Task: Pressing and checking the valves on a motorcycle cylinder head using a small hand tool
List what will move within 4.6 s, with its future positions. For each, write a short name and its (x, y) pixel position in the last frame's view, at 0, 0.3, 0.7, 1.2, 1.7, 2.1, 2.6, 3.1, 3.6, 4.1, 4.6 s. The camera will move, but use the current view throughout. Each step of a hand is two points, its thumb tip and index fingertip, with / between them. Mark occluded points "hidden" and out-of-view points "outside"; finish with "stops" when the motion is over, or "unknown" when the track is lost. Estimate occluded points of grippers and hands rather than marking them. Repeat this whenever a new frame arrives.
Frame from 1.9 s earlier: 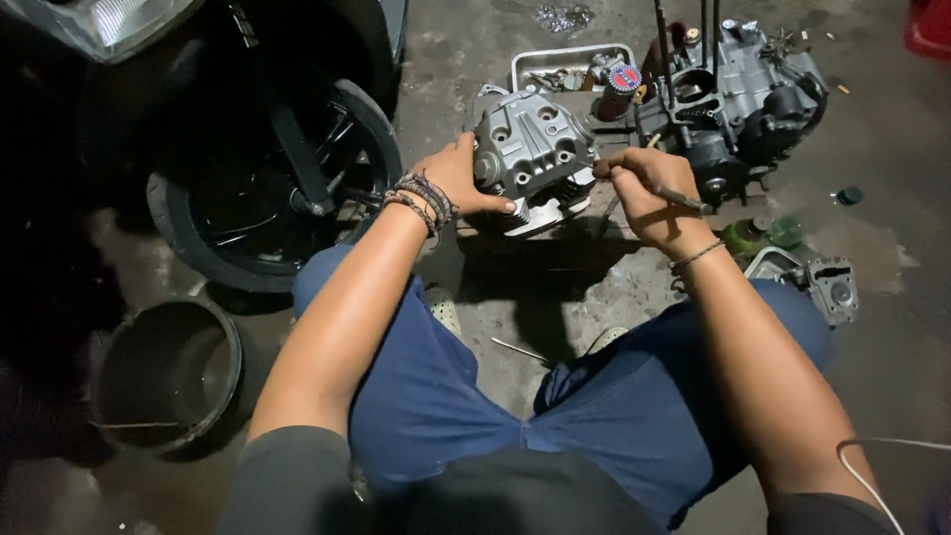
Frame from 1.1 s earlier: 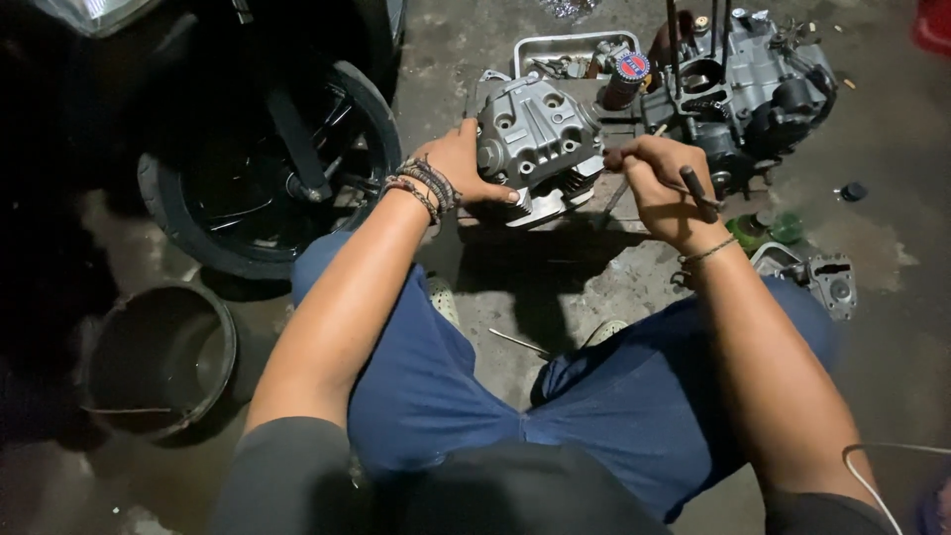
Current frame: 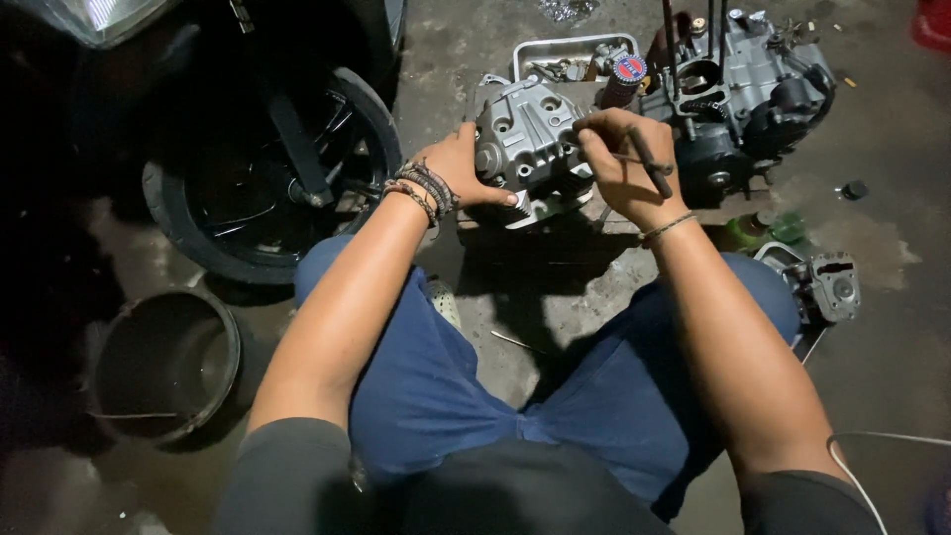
dark metal T-handle tool: (627, 158) (633, 177) (634, 207) (617, 220) (613, 210) (599, 216) (587, 220) (593, 216) (599, 201) (591, 187) (589, 178)
left hand: (514, 196)/(469, 133) (513, 199)/(470, 135) (515, 196)/(470, 132) (516, 197)/(471, 130) (496, 165)/(456, 79) (492, 144)/(492, 103) (516, 113)/(476, 42) (511, 167)/(501, 96) (497, 183)/(488, 99) stops
right hand: (590, 131)/(575, 123) (592, 146)/(577, 145) (595, 183)/(585, 179) (574, 187)/(569, 181) (578, 168)/(568, 148) (568, 180)/(560, 163) (560, 191)/(553, 175) (562, 185)/(551, 170) (571, 181)/(552, 155) (562, 164)/(543, 142) (566, 164)/(543, 135)

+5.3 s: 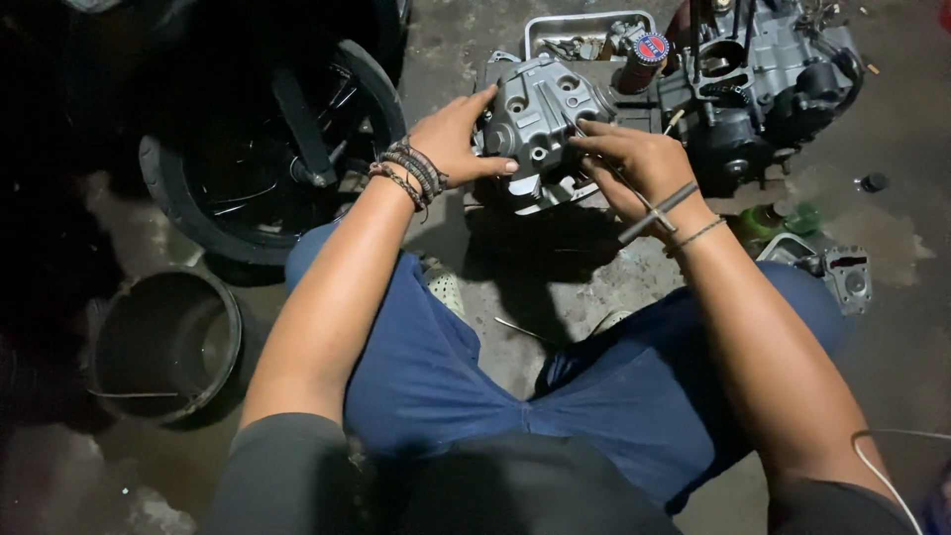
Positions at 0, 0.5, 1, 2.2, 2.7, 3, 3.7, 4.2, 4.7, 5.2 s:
silver motorcycle cylinder head: (547, 125) (547, 120) (546, 122) (543, 108) (558, 109) (559, 106) stops
dark metal T-handle tool: (629, 187) (609, 189) (598, 181) (610, 146) (627, 140) (658, 132) (612, 147) (598, 164) (604, 167) (607, 164)
left hand: (509, 169)/(490, 87) (508, 167)/(488, 86) (509, 170)/(489, 87) (534, 164)/(511, 83) (513, 161)/(517, 104) (507, 146)/(497, 79) (512, 158)/(501, 93) stops
right hand: (594, 168)/(576, 142) (592, 173)/(562, 135) (579, 163)/(555, 131) (589, 114)/(595, 85) (608, 99)/(608, 65) (632, 110)/(598, 103) (583, 141)/(557, 141) (567, 146)/(545, 145) (566, 152)/(552, 148) (568, 153)/(554, 148)

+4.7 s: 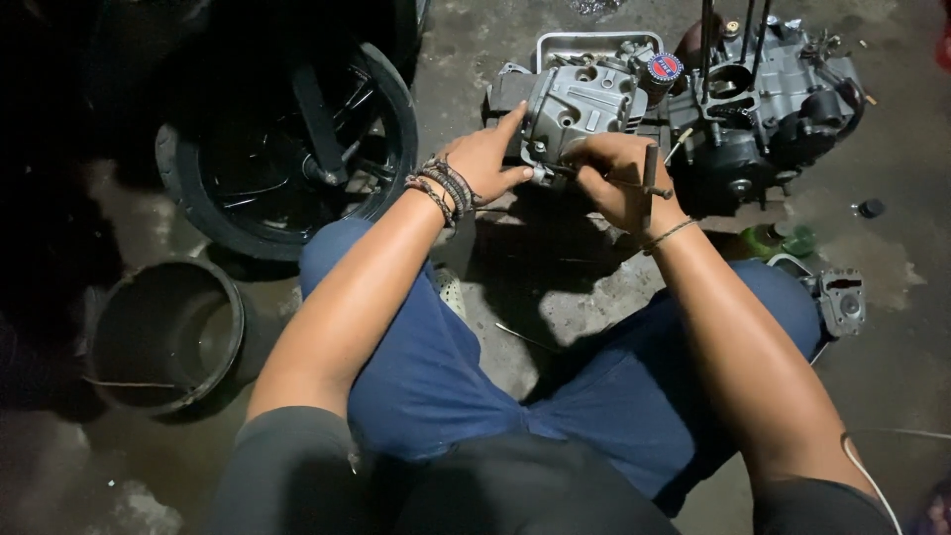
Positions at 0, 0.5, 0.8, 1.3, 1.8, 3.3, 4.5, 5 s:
dark metal T-handle tool: (620, 183) (623, 180) (618, 182) (614, 187) (616, 184) (628, 221) (606, 226) (603, 222)
right hand: (584, 166)/(570, 161) (585, 167)/(571, 162) (582, 167)/(567, 159) (587, 171)/(574, 170) (587, 171)/(579, 171) (587, 196)/(598, 202) (576, 194)/(597, 202) (577, 191)/(594, 204)

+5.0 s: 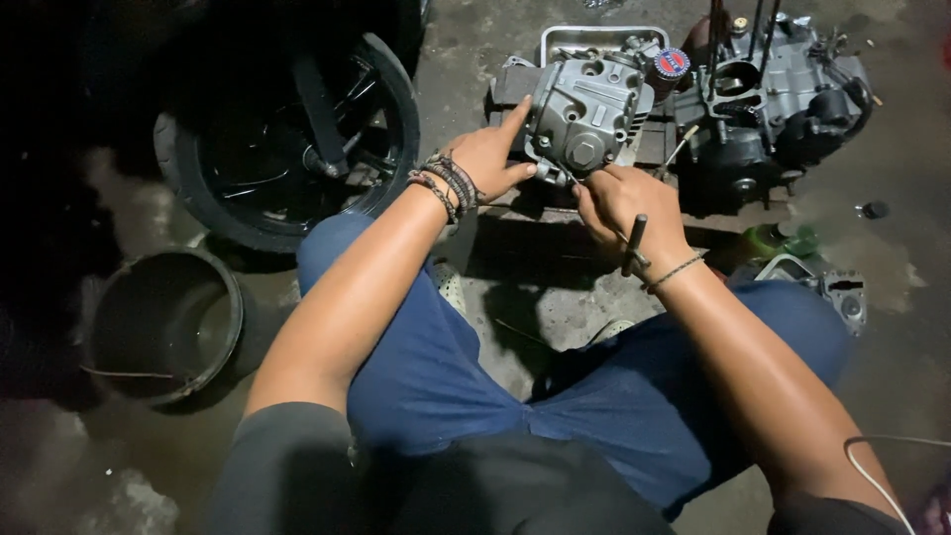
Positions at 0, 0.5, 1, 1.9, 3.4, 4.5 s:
dark metal T-handle tool: (609, 221) (610, 222) (606, 223) (594, 186) (674, 176) (667, 193)
left hand: (527, 167)/(527, 96) (531, 169)/(524, 101) (531, 168)/(524, 100) (528, 171)/(518, 114) (532, 185)/(540, 85) (536, 194)/(552, 101)
right hand: (583, 190)/(600, 203) (582, 190)/(602, 199) (580, 195)/(600, 205) (571, 150)/(588, 184) (655, 141)/(652, 156) (637, 162)/(644, 188)

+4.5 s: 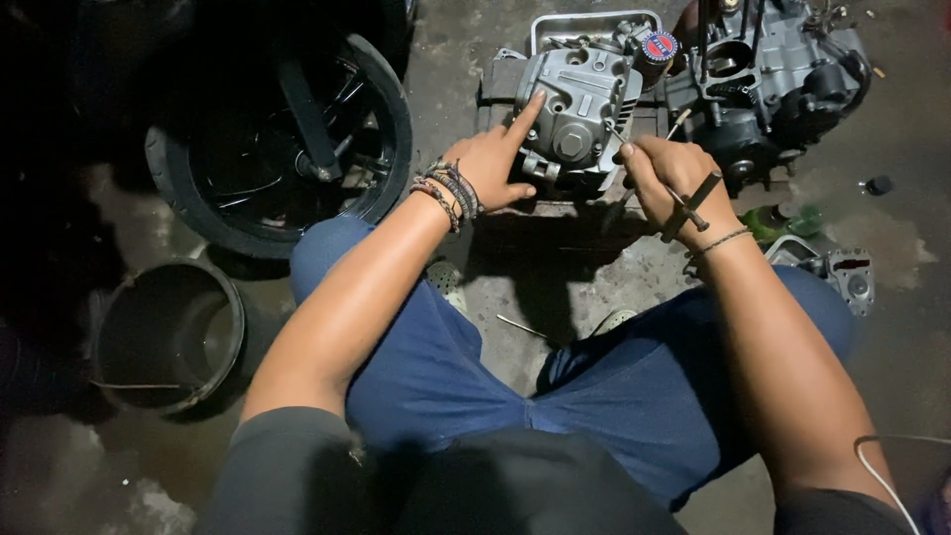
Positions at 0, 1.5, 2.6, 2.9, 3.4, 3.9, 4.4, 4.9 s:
dark metal T-handle tool: (661, 181) (656, 183) (668, 175) (669, 174) (667, 166) (666, 161) (661, 168) (672, 165)
left hand: (529, 188)/(541, 92) (528, 189)/(542, 94) (528, 188)/(543, 92) (530, 187)/(544, 92) (528, 183)/(545, 89) (555, 185)/(575, 93) (558, 175)/(577, 96) (559, 175)/(577, 95)
right hand: (629, 151)/(638, 177) (623, 154)/(624, 174) (641, 148)/(640, 163) (638, 145)/(633, 159) (640, 139)/(641, 156) (640, 133)/(637, 149) (634, 141)/(637, 159) (641, 138)/(646, 156)

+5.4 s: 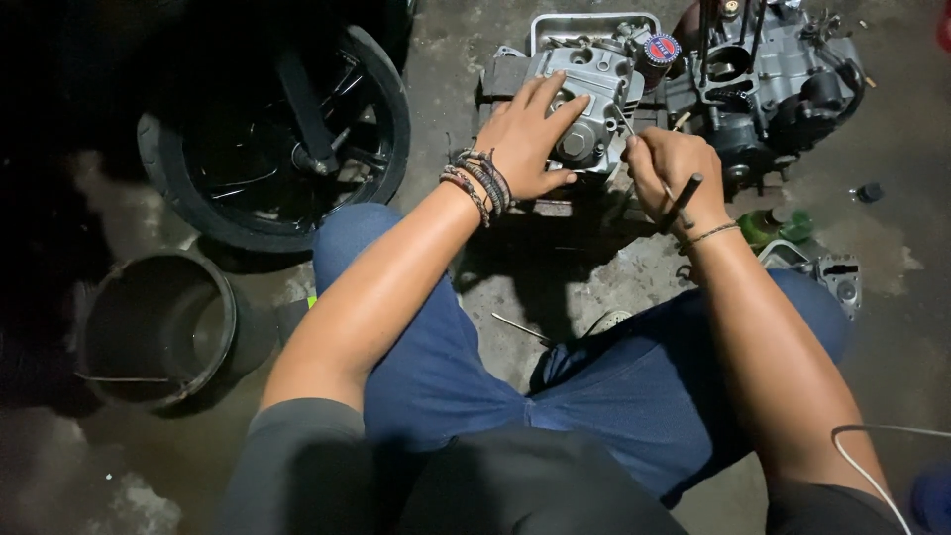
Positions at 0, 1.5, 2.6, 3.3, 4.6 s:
dark metal T-handle tool: (657, 172) (670, 162) (682, 148) (664, 216) (619, 236)
left hand: (563, 174)/(584, 94) (576, 137)/(572, 76) (606, 154)/(588, 87) (536, 136)/(516, 59) (545, 167)/(547, 126)
right hand: (635, 144)/(636, 160) (645, 131)/(645, 148) (637, 115)/(632, 122) (650, 173)/(632, 184) (605, 202)/(620, 220)

